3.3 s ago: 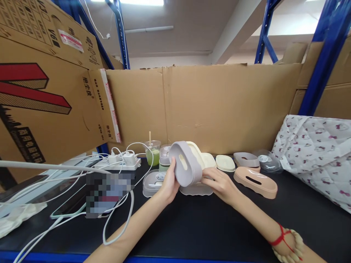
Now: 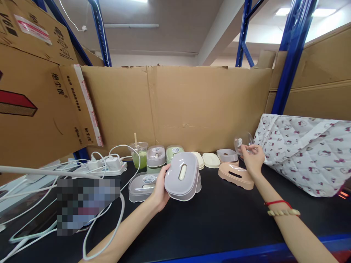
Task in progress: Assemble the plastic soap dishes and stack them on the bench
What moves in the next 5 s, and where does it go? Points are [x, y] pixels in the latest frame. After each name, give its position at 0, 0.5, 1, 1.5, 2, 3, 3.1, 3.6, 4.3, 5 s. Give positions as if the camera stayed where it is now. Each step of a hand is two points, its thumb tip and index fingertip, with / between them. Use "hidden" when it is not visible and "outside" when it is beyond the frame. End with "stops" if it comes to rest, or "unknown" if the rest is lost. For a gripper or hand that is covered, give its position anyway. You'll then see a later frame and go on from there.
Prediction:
lavender slotted soap dish base: [182, 175] [181, 173] [181, 170] [187, 172] [187, 171] [185, 174] [185, 173] [188, 172] [186, 174] [190, 183]
cream soap dish tray: [183, 173] [182, 170] [181, 169] [185, 169] [185, 167] [184, 169] [183, 168] [187, 170] [184, 171] [190, 181]
clear soap dish lid with sticker: [244, 145] [186, 163] [181, 166] [188, 170] [188, 170] [186, 174] [186, 173] [191, 170] [189, 174] [192, 188]
left hand: [171, 164]/[178, 170] [184, 168]/[179, 159] [181, 165]/[176, 157] [186, 172]/[182, 158] [186, 172]/[181, 158] [186, 171]/[178, 160] [184, 168]/[174, 158] [179, 163]/[177, 157] [185, 171]/[176, 159] [192, 186]/[181, 159]
right hand: [239, 145]/[245, 148] [199, 163]/[195, 152] [191, 176]/[190, 160] [191, 172]/[186, 163] [192, 177]/[187, 161] [189, 178]/[188, 160] [190, 174]/[193, 154] [188, 185]/[193, 153] [186, 199]/[187, 161] [195, 180]/[191, 162]

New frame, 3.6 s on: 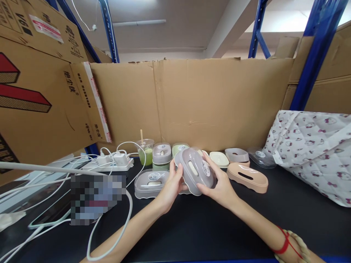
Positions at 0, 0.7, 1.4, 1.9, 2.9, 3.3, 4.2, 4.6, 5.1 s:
lavender slotted soap dish base: [195, 172] [193, 173] [197, 184] [196, 177] [198, 176] [194, 170] [197, 177] stops
cream soap dish tray: [194, 169] [191, 170] [197, 181] [195, 175] [196, 174] [190, 167] [197, 173] [197, 174] [194, 175]
clear soap dish lid with sticker: [199, 169] [196, 173] [199, 189] [200, 178] [201, 175] [196, 168] [197, 180] [199, 180] [198, 176]
left hand: [186, 161]/[184, 155] [191, 170]/[182, 157] [199, 187]/[188, 158] [176, 164]/[183, 161] [177, 164]/[185, 161] [170, 160]/[179, 157] [191, 173]/[181, 165] [191, 173]/[189, 163] [188, 165]/[190, 167]
right hand: [194, 185]/[201, 152] [192, 200]/[193, 159] [203, 181]/[198, 161] [195, 195]/[203, 156] [198, 190]/[200, 159] [207, 171]/[206, 155] [209, 180]/[202, 154] [214, 171]/[204, 149] [201, 188]/[208, 149]

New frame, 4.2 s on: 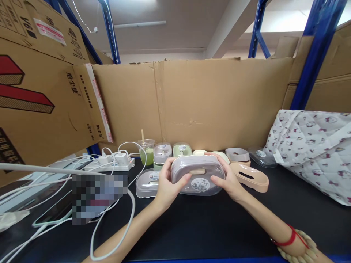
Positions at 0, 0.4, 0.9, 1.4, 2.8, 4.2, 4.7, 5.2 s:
clear soap dish lid with sticker: [198, 178] [200, 179] [199, 174] [198, 166] [201, 166] [199, 172] [202, 174] [202, 173]
left hand: [192, 172]/[182, 164] [192, 172]/[190, 162] [189, 163]/[191, 166] [189, 170]/[199, 164] [188, 170]/[195, 161] [193, 171]/[180, 148] [193, 175]/[183, 151] [192, 170]/[181, 150]
right hand: [210, 178]/[202, 154] [214, 170]/[204, 148] [202, 187]/[209, 148] [203, 179]/[197, 156] [208, 181]/[199, 157] [203, 176]/[206, 154] [204, 179]/[211, 154] [200, 184]/[213, 153]

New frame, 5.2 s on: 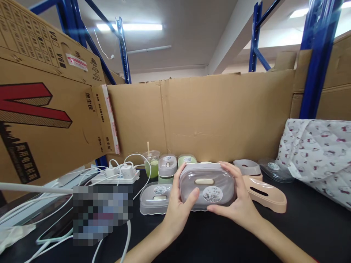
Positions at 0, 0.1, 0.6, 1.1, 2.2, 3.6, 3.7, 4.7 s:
lavender slotted soap dish base: [207, 186] [206, 185] [207, 186] [205, 186] [196, 176] [198, 184] [198, 183] [206, 202]
cream soap dish tray: [205, 182] [204, 181] [204, 182] [205, 184] [196, 174] [196, 183] [196, 183] [197, 186]
clear soap dish lid with sticker: [208, 189] [207, 188] [210, 185] [209, 186] [198, 171] [198, 178] [198, 177] [203, 189]
left hand: [197, 185]/[186, 163] [195, 183]/[186, 163] [185, 169]/[201, 171] [186, 170]/[204, 174] [191, 174]/[175, 157] [190, 184]/[195, 179] [191, 187]/[196, 182] [226, 234]/[234, 235]
right hand: [207, 201]/[219, 166] [205, 208]/[220, 165] [209, 208]/[214, 162] [209, 207]/[208, 167] [214, 171]/[210, 159] [247, 193]/[244, 191] [251, 196]/[247, 194] [244, 169]/[241, 169]

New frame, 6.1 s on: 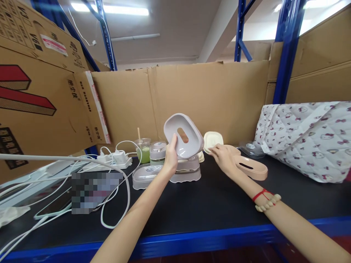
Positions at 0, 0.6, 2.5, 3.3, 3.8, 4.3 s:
lavender slotted soap dish base: [184, 136] [189, 141] [198, 152] [195, 152] [194, 151] [190, 149]
cream soap dish tray: [213, 142] [200, 143] [196, 151] [193, 151] [193, 150] [191, 148]
clear soap dish lid with sticker: [252, 148] [252, 148] [246, 148] [244, 140] [242, 134] [196, 142]
left hand: [177, 131]/[186, 136] [186, 135]/[188, 138] [187, 142]/[189, 145] [183, 141]/[188, 143] [183, 139]/[186, 142] [190, 139]/[184, 139]
right hand: [210, 152]/[206, 153] [210, 146]/[207, 133] [239, 149]/[249, 146] unknown

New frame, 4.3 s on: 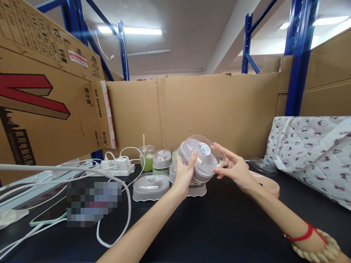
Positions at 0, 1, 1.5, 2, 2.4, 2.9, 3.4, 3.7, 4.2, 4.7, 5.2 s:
lavender slotted soap dish base: [196, 161] [204, 164] [196, 152] [193, 153] [188, 161] [187, 161] stops
cream soap dish tray: [197, 159] [205, 164] [195, 151] [192, 153] [187, 159] hidden hidden hidden hidden hidden hidden
clear soap dish lid with sticker: [202, 153] [206, 163] [197, 148] [192, 148] [187, 155] [187, 154] [184, 155] stops
cream soap dish tray: hidden hidden [207, 166] [207, 166] [207, 166] [207, 166] [207, 166] [207, 166] [210, 166] [224, 168] [231, 171]
left hand: [196, 150]/[189, 149] [200, 151]/[192, 145] [189, 146]/[177, 136] [181, 147]/[177, 148] [178, 151]/[172, 149] [178, 151]/[185, 150] [215, 188]/[221, 187] [229, 209]/[232, 213] [222, 201]/[225, 209] [218, 176]/[222, 185] [206, 171]/[221, 183]
right hand: [211, 170]/[210, 143] [214, 166]/[206, 161] [214, 156]/[213, 145] [209, 165]/[207, 144] [202, 175]/[199, 155] [205, 170]/[202, 156] [230, 179]/[241, 171] [216, 173]/[214, 162] [216, 175]/[212, 174] [231, 162]/[227, 162] [228, 159]/[225, 163]

